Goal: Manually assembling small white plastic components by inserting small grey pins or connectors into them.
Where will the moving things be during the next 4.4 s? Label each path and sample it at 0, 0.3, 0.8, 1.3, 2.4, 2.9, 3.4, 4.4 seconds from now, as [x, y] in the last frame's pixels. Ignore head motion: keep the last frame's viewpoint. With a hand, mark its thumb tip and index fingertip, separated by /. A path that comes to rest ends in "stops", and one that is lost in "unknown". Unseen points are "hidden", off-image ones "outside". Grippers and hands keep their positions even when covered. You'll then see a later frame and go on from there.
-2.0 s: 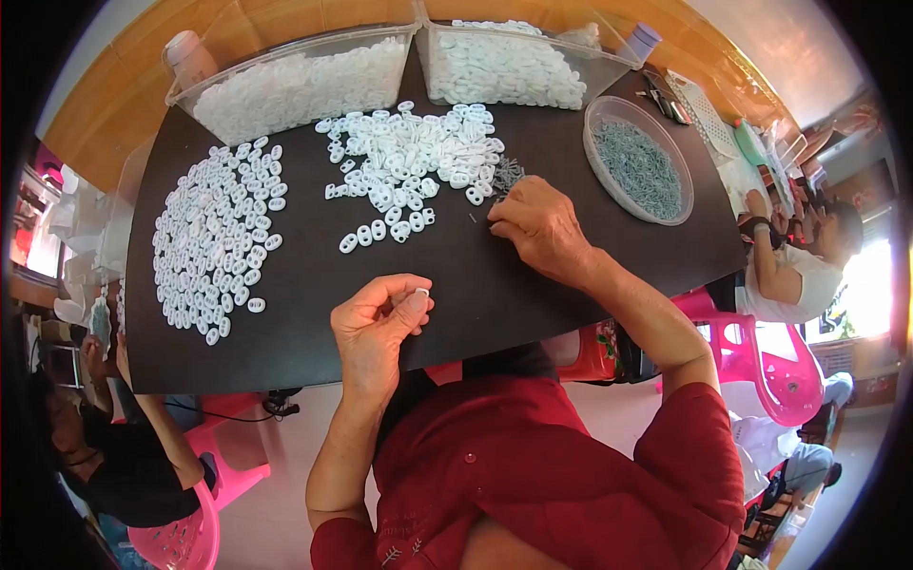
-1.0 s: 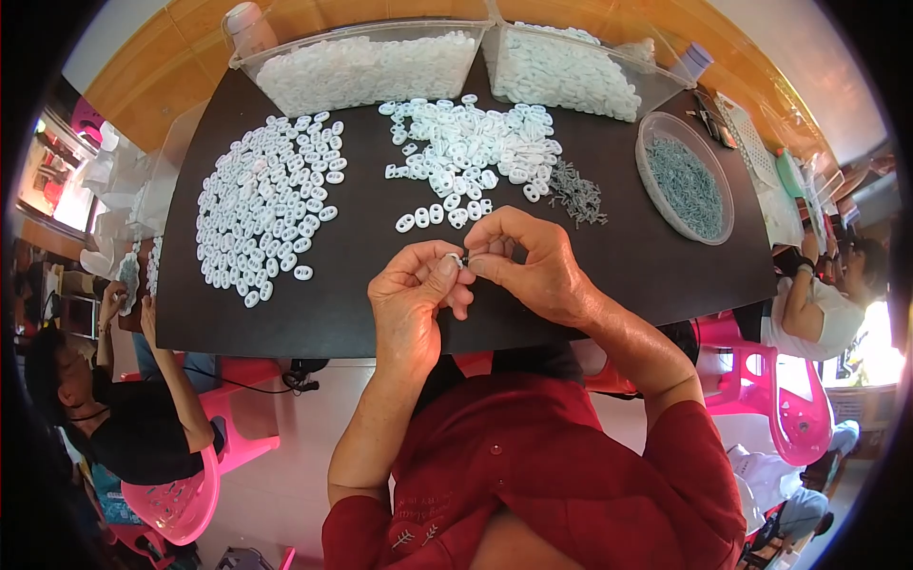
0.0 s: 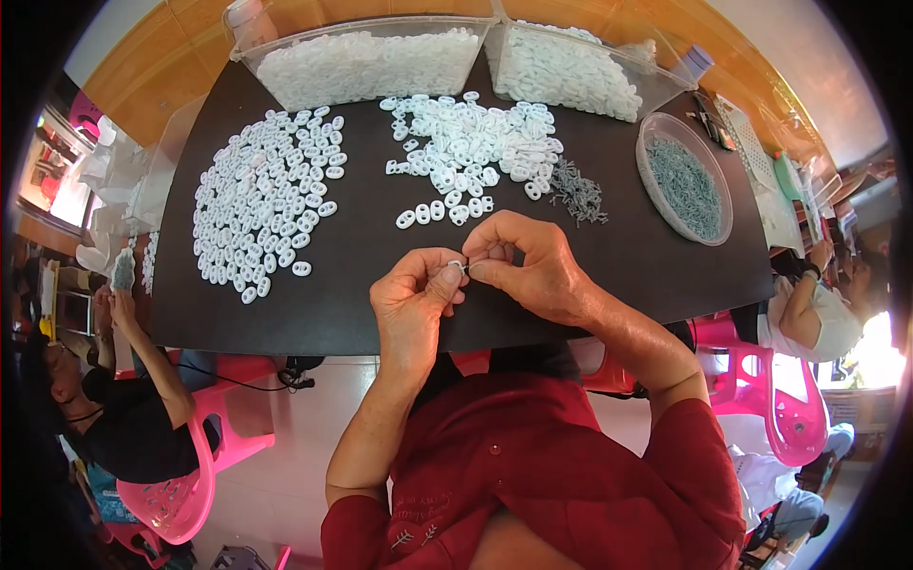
small white plastic insert: [455, 265] [457, 266] [458, 271] [402, 256] [412, 257] [437, 262] [438, 265] [444, 265]
small grey pin: [466, 265] [466, 268] [439, 260] [411, 252] [422, 253] [444, 254] [446, 258] hidden
white oval two-hole shell: [405, 218] [405, 218] [405, 218] [405, 218] [434, 250] [457, 246] [453, 247] [446, 257]
left hand: [460, 264]/[460, 259] [461, 266]/[463, 264] [460, 272]/[460, 271] [403, 257]/[407, 248] [407, 252]/[412, 245] [432, 260]/[433, 253] [437, 265]/[435, 258] [446, 263]/[436, 237]
right hand: [478, 267]/[477, 256] [474, 269]/[476, 259] [468, 271]/[469, 255] [437, 220]/[437, 206] [441, 245]/[432, 241] [462, 241]/[450, 234] [459, 240]/[450, 234] [460, 247]/[450, 247]

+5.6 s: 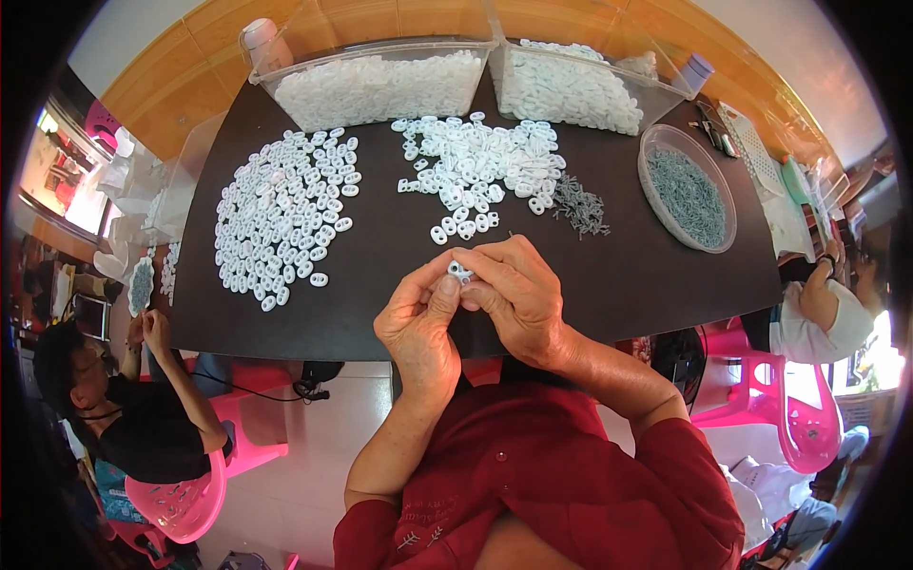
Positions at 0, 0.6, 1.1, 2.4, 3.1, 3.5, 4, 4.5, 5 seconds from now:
small white plastic insert: [461, 276] [454, 284] [451, 289] [444, 300] [441, 300] [443, 304] hidden hidden hidden
white oval two-hole shell: [458, 269] [451, 274] [449, 277] [443, 293] [440, 291] [443, 297] [443, 304] stops
left hand: [453, 277]/[450, 255] [443, 283]/[441, 260] [440, 284]/[438, 263] [432, 299]/[432, 277] [428, 299]/[431, 274] [430, 308]/[434, 281] [432, 312]/[433, 288] [421, 316]/[429, 288] [433, 316]/[440, 294]
right hand: [471, 284]/[464, 253] [471, 287]/[465, 260] [464, 288]/[463, 265] [450, 311]/[452, 283] [449, 304]/[449, 278] [447, 304]/[449, 282] [447, 306]/[449, 289] [441, 314]/[448, 289] [448, 307]/[451, 291]

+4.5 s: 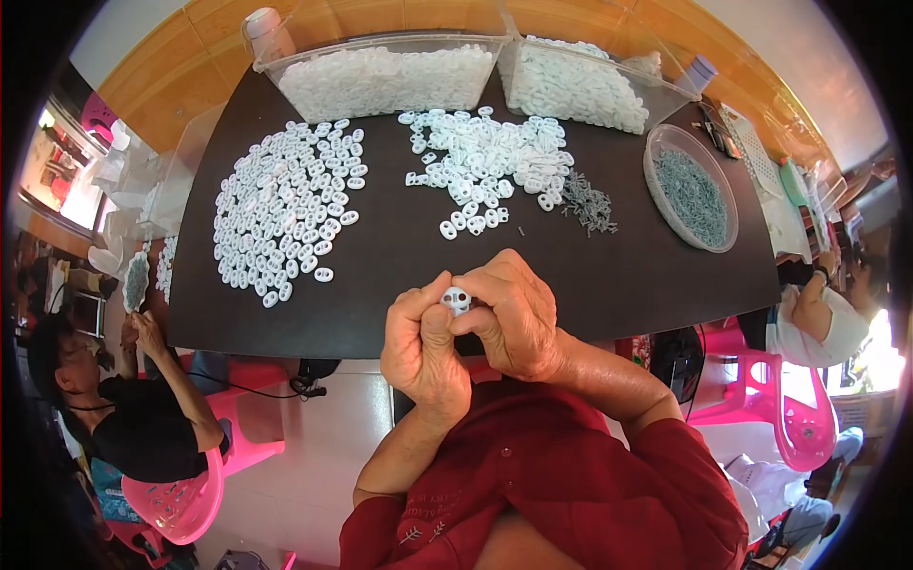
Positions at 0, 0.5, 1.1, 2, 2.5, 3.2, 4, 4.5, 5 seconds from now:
white oval two-hole shell: [455, 299] [460, 304] [505, 236] hidden hidden hidden hidden hidden hidden
small white plastic insert: hidden hidden hidden hidden hidden hidden [529, 263] [535, 272] [505, 293]
small grey pin: [519, 231] [519, 231] hidden hidden hidden [549, 222] [530, 263] [539, 273] [511, 290]
left hand: [436, 313]/[443, 285] [447, 314]/[454, 291] [445, 271]/[446, 242] [445, 237]/[444, 209] [469, 233]/[478, 218] [497, 222]/[499, 217] [525, 258]/[529, 247] [542, 276]/[537, 264] [512, 296]/[507, 289]
right hand: [454, 311]/[464, 286] [461, 305]/[466, 288] [524, 233]/[523, 226] [531, 219]/[535, 213] [527, 228]/[535, 227] [556, 228]/[560, 217] [548, 267]/[541, 258] [556, 274]/[554, 254] [525, 294]/[520, 274]

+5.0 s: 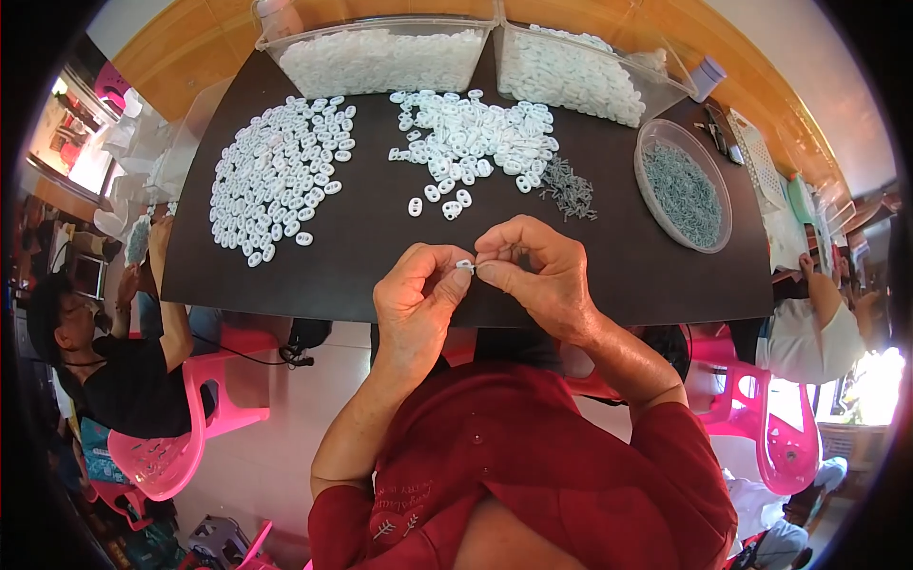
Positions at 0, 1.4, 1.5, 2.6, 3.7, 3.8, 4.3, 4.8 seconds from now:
small white plastic insert: [465, 265] [449, 258] [448, 256] [438, 254] [431, 253] stops
small grey pin: [475, 265] [458, 257] [458, 255] [448, 250] [441, 246] [440, 246] [440, 249] hidden
white oval two-hole shell: [464, 198] [464, 198] [464, 198] [478, 205] [450, 236] [450, 235] [445, 239] [439, 244]
left hand: [470, 269]/[468, 262] [453, 260]/[454, 254] [452, 259]/[453, 252] [442, 257]/[442, 246] [434, 257]/[435, 239] [433, 258]/[431, 240] [434, 260]/[431, 243] [437, 258]/[430, 236]
right hand: [487, 269]/[483, 248] [468, 260]/[466, 249] [467, 260]/[464, 250] [485, 200]/[487, 199] [460, 234]/[451, 229] [461, 233]/[452, 230] [458, 237]/[450, 230] [456, 246]/[449, 238]

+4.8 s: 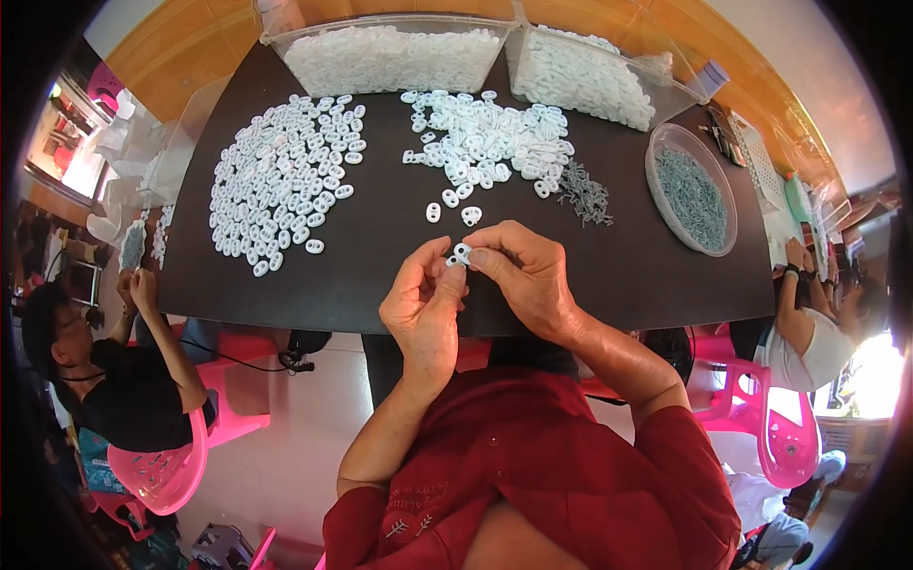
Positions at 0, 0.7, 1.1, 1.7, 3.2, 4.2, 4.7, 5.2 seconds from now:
small white plastic insert: [452, 261] [459, 267] [465, 266] [465, 266] [462, 281] [456, 276] [464, 282] hidden
white oval two-hole shell: [462, 252] [460, 257] [465, 256] [466, 257] [465, 271] [456, 266] [465, 272] [464, 271]
left hand: [460, 267]/[452, 244] [455, 264]/[456, 243] [454, 264]/[453, 244] [451, 265]/[453, 245] [457, 280]/[456, 255] [444, 279]/[444, 252] [453, 283]/[450, 258] [452, 281]/[450, 260]
right hand: [478, 254]/[471, 246] [475, 275]/[467, 252] [472, 272]/[468, 245] [469, 278]/[473, 246] stops

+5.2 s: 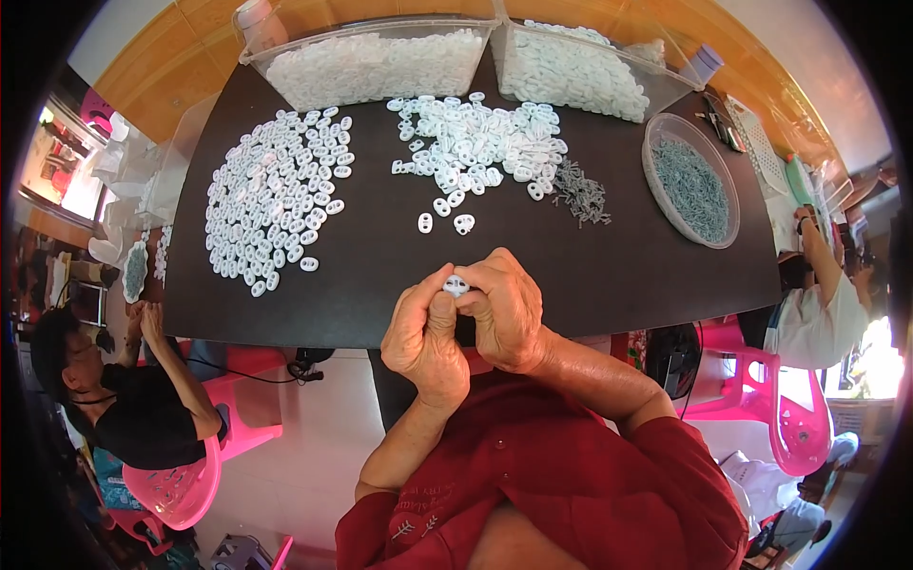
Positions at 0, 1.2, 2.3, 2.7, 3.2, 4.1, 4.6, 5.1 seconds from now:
white oval two-hole shell: [455, 285] [440, 303] [439, 304] [433, 295] hidden hidden hidden hidden
small grey pin: hidden hidden hidden hidden hidden [496, 187] [469, 213] [473, 224]
left hand: [446, 293]/[443, 272] [428, 321]/[425, 290] [435, 313]/[427, 292] [421, 304]/[422, 279] [419, 266]/[403, 237] [460, 228]/[469, 216] [456, 210]/[455, 184] [461, 216]/[451, 196]
right hand: [459, 290]/[463, 271] [435, 315]/[444, 288] [436, 308]/[443, 290] [439, 302]/[440, 278] [559, 140]/[562, 129] [514, 199]/[509, 188] [476, 227]/[473, 217] [480, 229]/[473, 224]

